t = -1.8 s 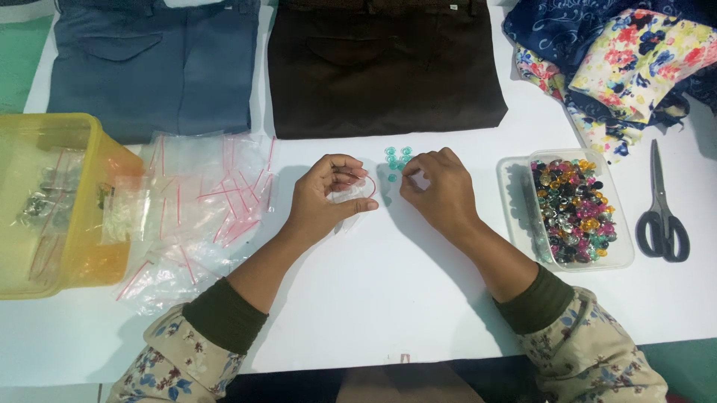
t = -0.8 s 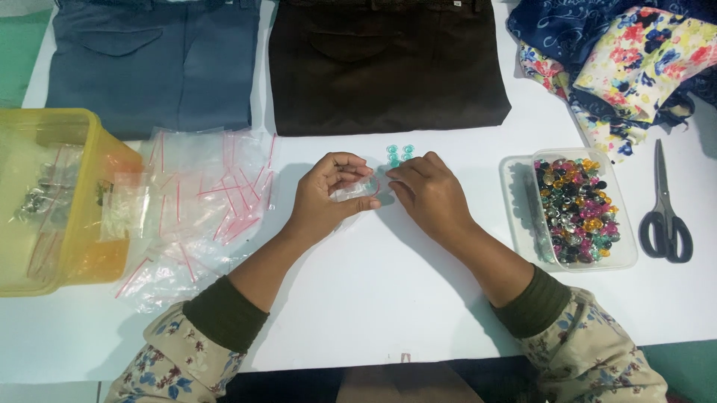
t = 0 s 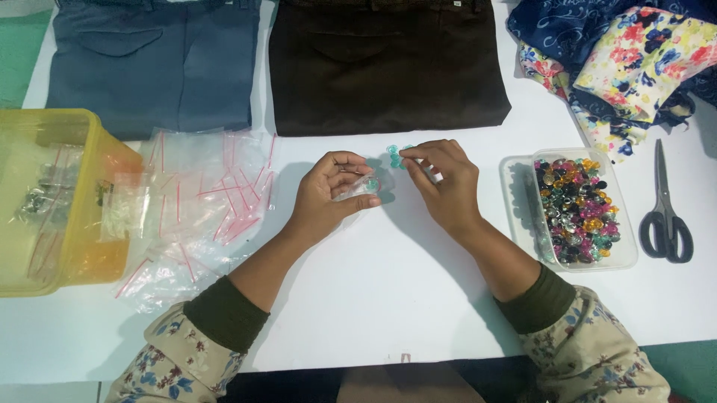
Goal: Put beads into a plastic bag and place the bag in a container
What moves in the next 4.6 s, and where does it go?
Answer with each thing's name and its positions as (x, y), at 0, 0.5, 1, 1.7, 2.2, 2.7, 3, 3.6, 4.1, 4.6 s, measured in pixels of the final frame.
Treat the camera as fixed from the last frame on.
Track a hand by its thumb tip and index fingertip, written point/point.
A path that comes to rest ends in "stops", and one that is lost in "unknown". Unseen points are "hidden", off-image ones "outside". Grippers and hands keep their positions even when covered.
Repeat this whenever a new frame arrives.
teal bead: (403, 165) (404, 167) (378, 180) hidden hidden hidden hidden hidden hidden hidden
teal bead: (408, 157) (408, 157) (408, 157) (408, 157) (408, 157) (408, 157) (405, 158) (392, 168) hidden hidden
left hand: (379, 203)/(363, 164) (378, 200)/(361, 163) (379, 202)/(362, 163) (371, 191)/(355, 157) (373, 190)/(355, 153) (379, 197)/(360, 157) stops
right hand: (406, 160)/(402, 153) (410, 172)/(408, 166) (381, 183)/(383, 173) (396, 173)/(392, 165) (397, 167)/(390, 159) (414, 154)/(407, 144) (411, 164)/(408, 152) (392, 167)/(390, 161) (403, 154)/(398, 148) (392, 165)/(389, 158)

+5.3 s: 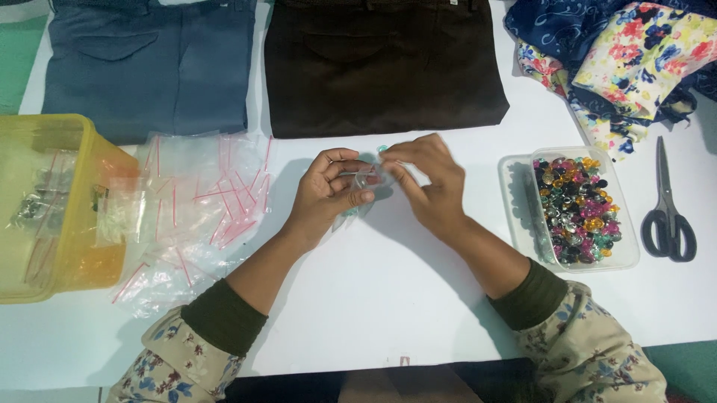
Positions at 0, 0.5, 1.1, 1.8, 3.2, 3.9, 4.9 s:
small clear zip bag: (358, 189) (356, 191) (358, 192) (351, 185) (347, 207) (223, 193) (48, 192)
teal bead: hidden (400, 147) (372, 173) hidden hidden hidden hidden
left hand: (376, 196)/(358, 157) (375, 196)/(357, 158) (373, 194)/(356, 158) (363, 179)/(352, 156) (348, 182)/(349, 179) (237, 225)/(216, 206) (38, 223)/(39, 220)
right hand: (384, 161)/(381, 157) (408, 153)/(404, 146) (373, 175)/(369, 167) (384, 154)/(379, 147) (362, 170)/(370, 145) (221, 154)/(222, 149) (84, 199)/(94, 192)

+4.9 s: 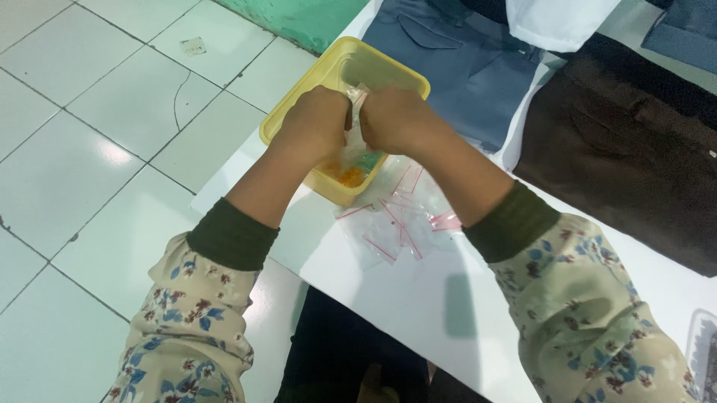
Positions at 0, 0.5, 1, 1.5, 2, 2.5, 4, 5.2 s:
left hand: (335, 135)/(340, 133) (408, 127)/(412, 107) (632, 313)/(648, 308) outside outside outside outside outside
right hand: (368, 136)/(373, 134) (442, 144)/(440, 144) (654, 338)/(653, 326) outside outside outside outside outside

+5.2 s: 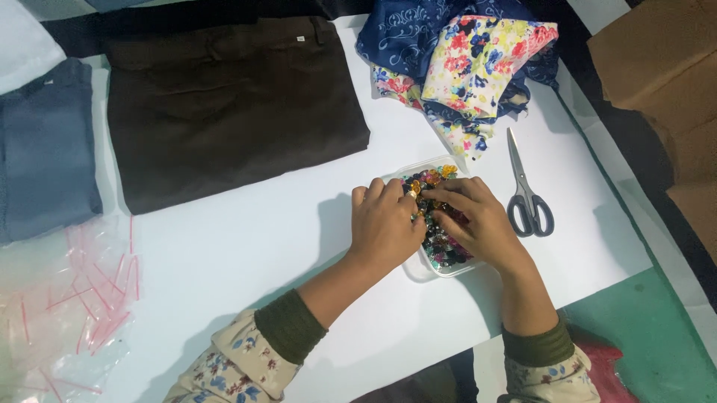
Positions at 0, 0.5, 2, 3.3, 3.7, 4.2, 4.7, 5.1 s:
teal bead: hidden hidden (423, 223) (423, 228) (321, 222) (250, 227) stops
teal bead: hidden hidden hidden (433, 224) (350, 216) (260, 225) stops
left hand: (416, 217)/(409, 213) (425, 225)/(421, 216) (422, 229)/(425, 217) (424, 230)/(427, 220) (324, 224)/(322, 215) (251, 229)/(253, 224) (246, 232)/(252, 223) (245, 233)/(253, 220)
right hand: (433, 210)/(425, 192) (446, 213)/(442, 204) (453, 235)/(451, 225) (434, 234)/(437, 224) (345, 219)/(349, 209) (266, 229)/(264, 223) (268, 222)/(270, 219) (269, 221)/(272, 218)

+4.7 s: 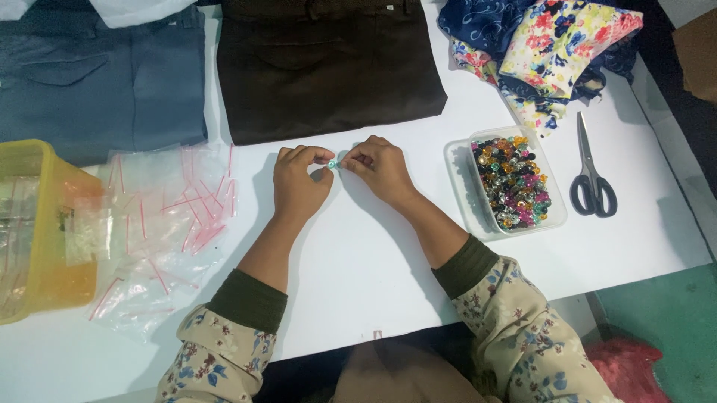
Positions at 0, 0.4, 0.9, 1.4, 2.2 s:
left hand: (324, 169)/(331, 161) (324, 169)/(333, 158) (334, 163)/(339, 144) (489, 176)/(498, 167) (494, 178)/(494, 176)
right hand: (345, 163)/(346, 161) (346, 162)/(348, 160) (361, 155)/(364, 153) (549, 185)/(549, 173) (544, 214)/(539, 201)

